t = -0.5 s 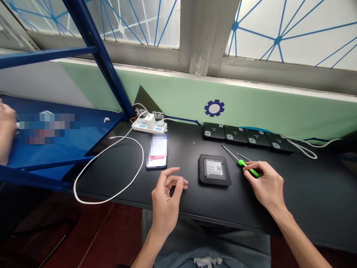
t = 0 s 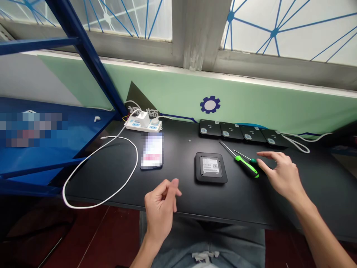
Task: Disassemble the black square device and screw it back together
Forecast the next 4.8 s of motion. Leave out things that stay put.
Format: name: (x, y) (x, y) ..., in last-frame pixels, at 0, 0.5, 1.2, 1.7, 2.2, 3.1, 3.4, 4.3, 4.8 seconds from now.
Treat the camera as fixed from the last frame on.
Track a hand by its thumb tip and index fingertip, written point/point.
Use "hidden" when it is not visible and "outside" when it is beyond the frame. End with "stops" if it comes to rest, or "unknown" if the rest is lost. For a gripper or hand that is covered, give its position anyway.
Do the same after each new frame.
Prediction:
teal and black screwdriver: (254, 162) (265, 160) (273, 173) (241, 170) (240, 172) (244, 174) (244, 172) (274, 194) (265, 188)
black square device cover with label: (211, 167) (211, 167) (212, 167) (212, 169) (212, 169) (214, 175) (211, 177) stops
left hand: (176, 179)/(179, 194) (199, 184)/(194, 175) (218, 182)/(199, 157) (218, 204)/(202, 180) (200, 188)/(188, 174) (207, 194)/(191, 171) (213, 199)/(197, 167) (217, 197)/(221, 172) (217, 198)/(220, 173)
right hand: (257, 159)/(257, 157) (257, 159)/(258, 160) (260, 180)/(254, 177) (234, 169)/(229, 168) (237, 169)/(230, 170) (239, 178)/(232, 176) (240, 174)/(233, 173) (261, 204)/(258, 200) (257, 200)/(255, 199)

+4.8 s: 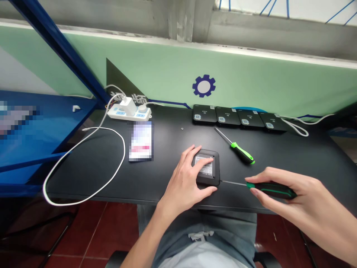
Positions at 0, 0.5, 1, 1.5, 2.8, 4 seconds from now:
teal and black screwdriver: (262, 188) (256, 182) (242, 177) (261, 183) (248, 198) (240, 214)
left hand: (210, 186)/(213, 161) (211, 187)/(213, 161) (211, 186)/(213, 161) (210, 185)/(213, 161) (199, 182)/(192, 153) (198, 187)/(194, 152)
right hand: (250, 189)/(248, 186) (247, 185)/(244, 184) (234, 183)/(236, 178) (250, 185)/(248, 181) (238, 198)/(235, 197) (232, 214)/(229, 207)

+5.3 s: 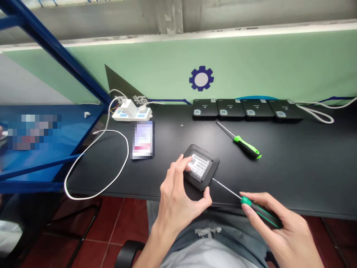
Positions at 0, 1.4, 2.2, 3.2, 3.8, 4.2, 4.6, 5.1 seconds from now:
teal and black screwdriver: (254, 208) hidden (242, 201) (241, 200) (238, 201) (238, 201) (255, 200) (252, 195)
black square device cover with label: (200, 167) (197, 164) (198, 163) (197, 162) (196, 161) (197, 162) (198, 163) (193, 159)
left hand: (199, 184)/(192, 159) (196, 181)/(191, 157) (198, 176)/(190, 148) (197, 173)/(186, 150) (198, 171)/(184, 160) (200, 173)/(184, 164) (195, 175)/(191, 160) (206, 170)/(178, 148)

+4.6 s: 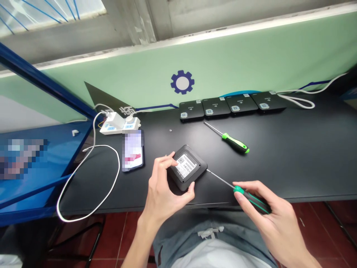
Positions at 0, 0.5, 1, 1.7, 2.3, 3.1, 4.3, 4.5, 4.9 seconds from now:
teal and black screwdriver: (245, 196) (242, 191) (236, 187) (231, 183) (227, 181) (211, 165) (232, 164) (227, 153) (222, 149)
black square device cover with label: (187, 167) (182, 163) (182, 160) (182, 161) (182, 162) (182, 162) (178, 158) stops
left hand: (186, 179)/(178, 165) (197, 172)/(165, 155) (187, 174)/(166, 152) (184, 174)/(168, 155) (182, 177)/(168, 159) (182, 176)/(168, 157) (191, 168)/(158, 149) (188, 167)/(155, 144) (185, 172)/(165, 139)
right hand: (236, 193)/(235, 190) (233, 189)/(232, 186) (227, 186)/(226, 185) (223, 183)/(224, 181) (222, 181)/(224, 179) (208, 167)/(225, 173) (232, 165)/(229, 156) (228, 156)/(225, 147) (225, 152)/(223, 143)

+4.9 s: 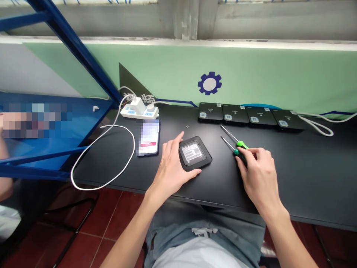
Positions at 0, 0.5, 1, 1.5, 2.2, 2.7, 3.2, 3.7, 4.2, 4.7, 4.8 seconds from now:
lime green and black screwdriver: (241, 144) (241, 144) (241, 144) (241, 144) (241, 144) (241, 144) (241, 144) (241, 144) (241, 144) (247, 147) (250, 147)
black square device cover with label: (194, 154) (191, 154) (155, 148) (161, 162) (166, 166) (171, 165) (171, 165) (176, 164) (183, 165) (198, 166) (197, 166)
black device base with green circuit board: hidden hidden (193, 156) (198, 162) (199, 144) (206, 136) (212, 134) stops
left hand: (196, 169)/(185, 133) (195, 166)/(181, 136) (135, 147)/(166, 137) (140, 160)/(162, 146) (141, 162)/(156, 149) (148, 160)/(162, 149) (150, 160)/(163, 149) (162, 159)/(168, 147) (174, 160)/(174, 150) (195, 160)/(183, 147) (194, 159)/(183, 146)
right hand: (239, 158)/(238, 150) (238, 158)/(236, 149) (215, 167)/(209, 158) (204, 180)/(199, 176) (205, 160)/(205, 162) (214, 148)/(217, 150) (222, 145)/(223, 147) (228, 144)/(225, 136) (248, 152)/(249, 152) (243, 143)/(245, 149) (247, 144)/(248, 151)

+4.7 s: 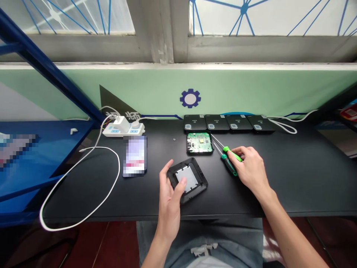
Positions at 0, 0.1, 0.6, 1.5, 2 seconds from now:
lime green and black screwdriver: (231, 153) (233, 154) (237, 172) (228, 180) (231, 180)
black square device cover with label: (187, 179) (187, 180) (190, 178) (199, 182) (201, 182)
left hand: (183, 174)/(172, 161) (183, 174)/(172, 161) (202, 191)/(183, 159) (194, 194)/(186, 170) (199, 192)/(203, 164)
right hand: (227, 150)/(231, 155) (230, 151)/(233, 156) (237, 174)/(239, 172) (226, 181)/(227, 180) (231, 179)/(231, 180)

